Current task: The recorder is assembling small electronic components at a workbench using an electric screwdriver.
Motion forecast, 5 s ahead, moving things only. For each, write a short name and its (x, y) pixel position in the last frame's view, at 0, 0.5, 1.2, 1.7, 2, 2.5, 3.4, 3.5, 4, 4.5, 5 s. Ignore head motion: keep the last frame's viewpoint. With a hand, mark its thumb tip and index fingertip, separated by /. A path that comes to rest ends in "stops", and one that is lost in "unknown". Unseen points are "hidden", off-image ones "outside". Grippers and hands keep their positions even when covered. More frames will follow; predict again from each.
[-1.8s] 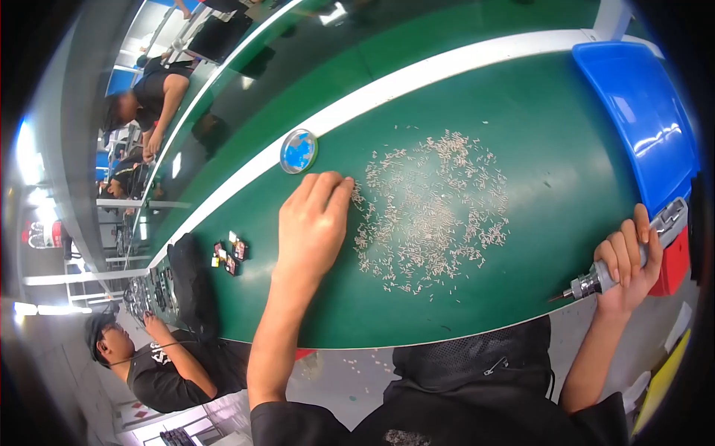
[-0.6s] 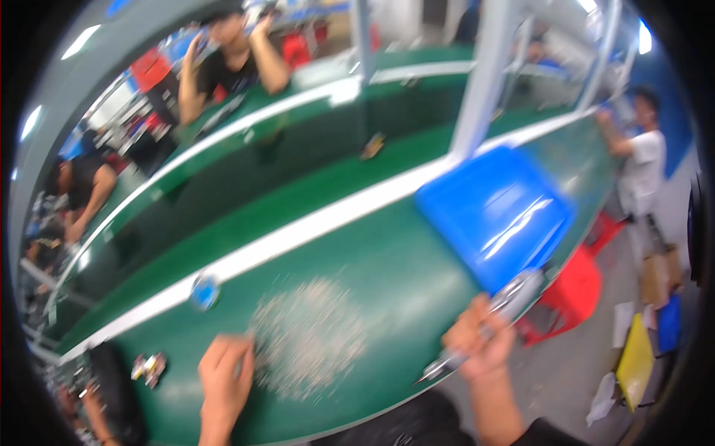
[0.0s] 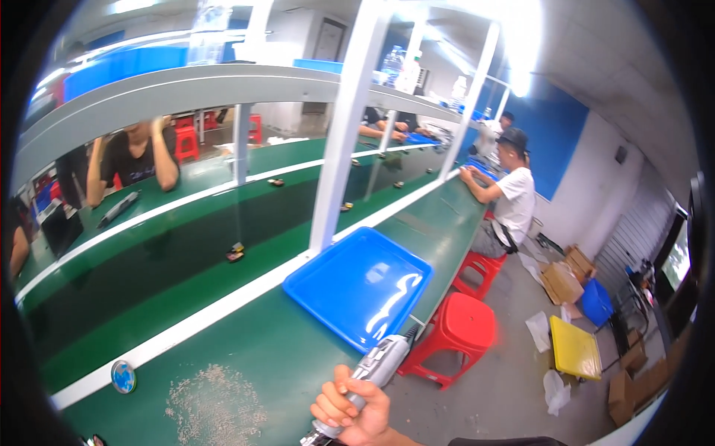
grey electric screwdriver: (357, 390) (366, 393) (366, 391) (375, 379) (368, 374) (361, 373) (374, 392) (377, 395) (365, 418) (367, 405) (372, 377)
small black and red electronic module: (235, 252) (235, 252) (235, 252) (235, 252) (235, 252) (205, 268) (317, 381) (318, 387) (319, 406) (315, 414) (323, 419)
left hand: outside outside outside (321, 441)/(319, 440) (272, 397)/(265, 384) (200, 286)/(189, 269) (303, 418)/(310, 393) (306, 421)/(313, 399) (316, 430)/(317, 417) (316, 442)/(315, 419) (313, 439)/(314, 420)
right hand: (353, 379)/(349, 391) (351, 388)/(349, 399) (353, 385)/(351, 395) (375, 363)/(371, 373) (374, 352)/(368, 360) (346, 373)/(343, 382) (365, 386)/(363, 395) (367, 393)/(366, 402) (345, 418)/(345, 425) (370, 399)/(365, 409) (397, 342)/(371, 363)

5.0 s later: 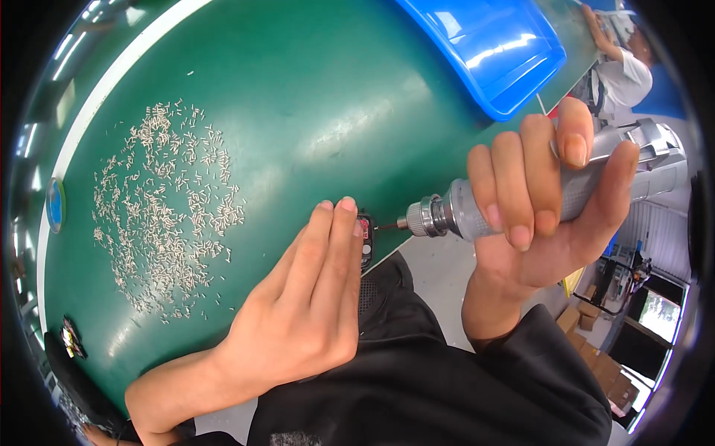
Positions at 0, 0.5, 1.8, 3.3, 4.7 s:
grey electric screwdriver: (542, 190) (516, 177) (456, 164) (469, 199) (455, 223)
small black and red electronic module: (364, 237) (365, 235) (84, 334) stops
left hand: (327, 263)/(339, 227) (330, 260)/(339, 230) (100, 281)/(85, 258) (297, 327)/(300, 320) (304, 308)/(292, 312)
right hand: (633, 150)/(583, 164) (613, 129)/(551, 162) (483, 114)/(472, 134) (518, 136)/(504, 153) (535, 134)/(524, 166)

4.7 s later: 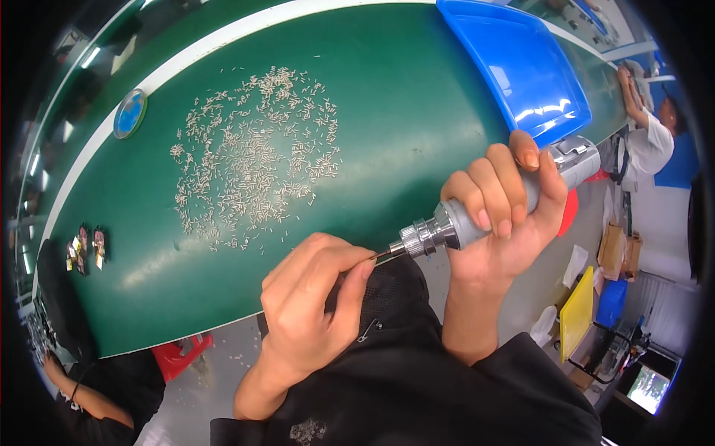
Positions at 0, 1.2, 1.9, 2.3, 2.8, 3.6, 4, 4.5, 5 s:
grey electric screwdriver: (497, 203) (504, 164) (500, 213) (490, 231) (467, 248) (534, 179) (517, 173) (499, 181) (508, 179)
small black and red electronic module: hidden outside (424, 174) (422, 179) (421, 215) (414, 221) (409, 222) (402, 216) (98, 239)
left hand: (365, 261)/(363, 254) outside (375, 216)/(404, 172) (378, 207)/(400, 175) (375, 242)/(396, 208) (371, 238)/(394, 213) (371, 245)/(388, 217) (357, 262)/(387, 216) (139, 266)/(119, 218)
right hand: (549, 154)/(541, 165) (504, 159)/(490, 169) (509, 202)/(495, 214) (490, 220)/(476, 235) (445, 246)/(438, 256) (598, 146)/(555, 162) (576, 134)/(540, 161) (525, 174)/(507, 187) (546, 141)/(539, 155)

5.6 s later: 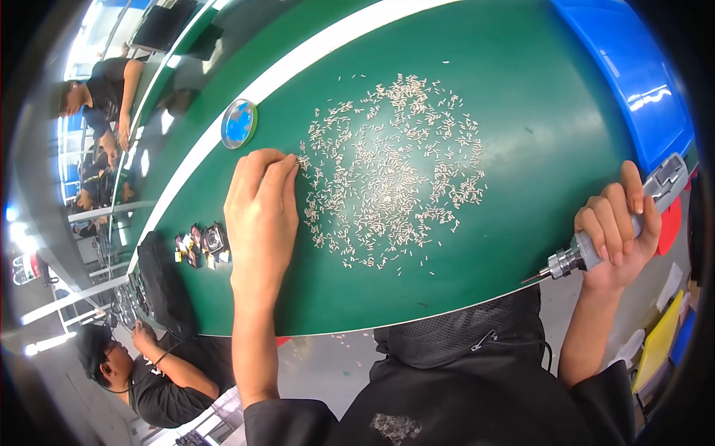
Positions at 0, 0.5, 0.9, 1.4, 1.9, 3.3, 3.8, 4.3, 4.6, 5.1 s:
grey electric screwdriver: (618, 226) (617, 224) (617, 223) (615, 225) (616, 227) (587, 269) (606, 231) (628, 208) (631, 213) (627, 205)
left hand: (294, 171)/(289, 160) (276, 169)/(276, 169) (278, 176)/(278, 165) (281, 204)/(293, 212) (289, 211)/(291, 208) (456, 298)/(457, 308) (471, 283)/(474, 293) (504, 204)/(495, 187) outside outside
right hand: (650, 192)/(640, 206) (647, 193)/(636, 208) (648, 189)/(639, 205) (647, 188)/(638, 204) (650, 191)/(640, 204) (664, 216)/(644, 239) (654, 186)/(641, 206) (648, 181)/(643, 191) (638, 193)/(629, 201) (625, 190)/(616, 198)

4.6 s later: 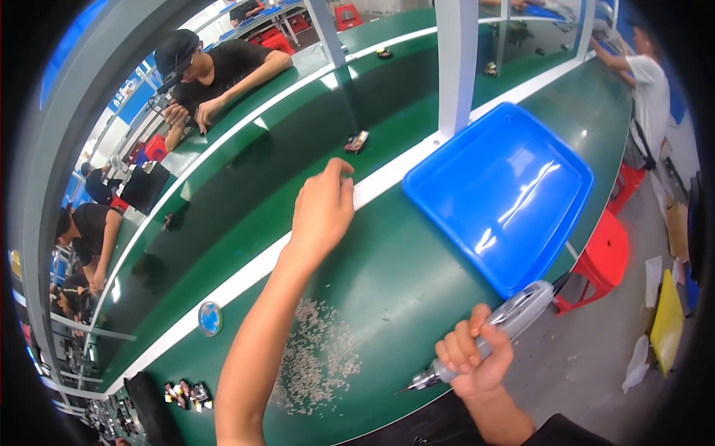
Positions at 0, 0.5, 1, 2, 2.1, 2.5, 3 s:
grey electric screwdriver: (483, 340) (479, 335) (487, 354) (460, 392) (460, 392) (498, 379) (490, 348)
small black and red electronic module: (356, 142) (347, 144) (404, 350) (426, 369) (427, 370) (426, 379) (427, 378)
left hand: (352, 182)/(348, 182) (346, 152)/(340, 136) (382, 367)/(397, 337) (405, 382)/(419, 365) (405, 384)/(419, 367) (406, 388)/(414, 372) (401, 385)/(410, 372)
right hand: (489, 322)/(479, 332) (474, 327)/(465, 336) (488, 340)/(478, 353) (441, 392)/(439, 395) (442, 392)/(440, 395) (528, 356)/(498, 377) (542, 302)/(498, 330)

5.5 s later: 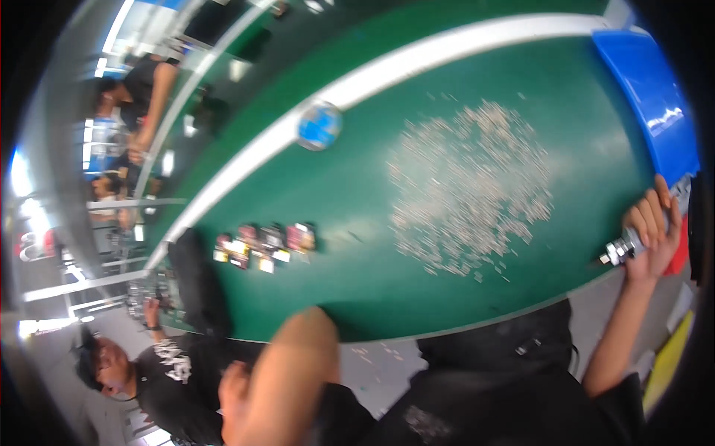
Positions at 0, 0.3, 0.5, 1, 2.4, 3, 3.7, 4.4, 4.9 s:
grey electric screwdriver: (648, 226) (657, 219) (648, 210) (647, 220) (652, 222) (654, 219) (641, 209) (636, 207) (632, 191)
right hand: (670, 194)/(667, 205) (677, 183)/(676, 187) (672, 181)/(667, 181) (678, 186)/(671, 194) (676, 186)/(671, 192) (671, 186)/(666, 191) (654, 181)/(650, 187) (652, 178)/(646, 185) (634, 173)/(631, 184)

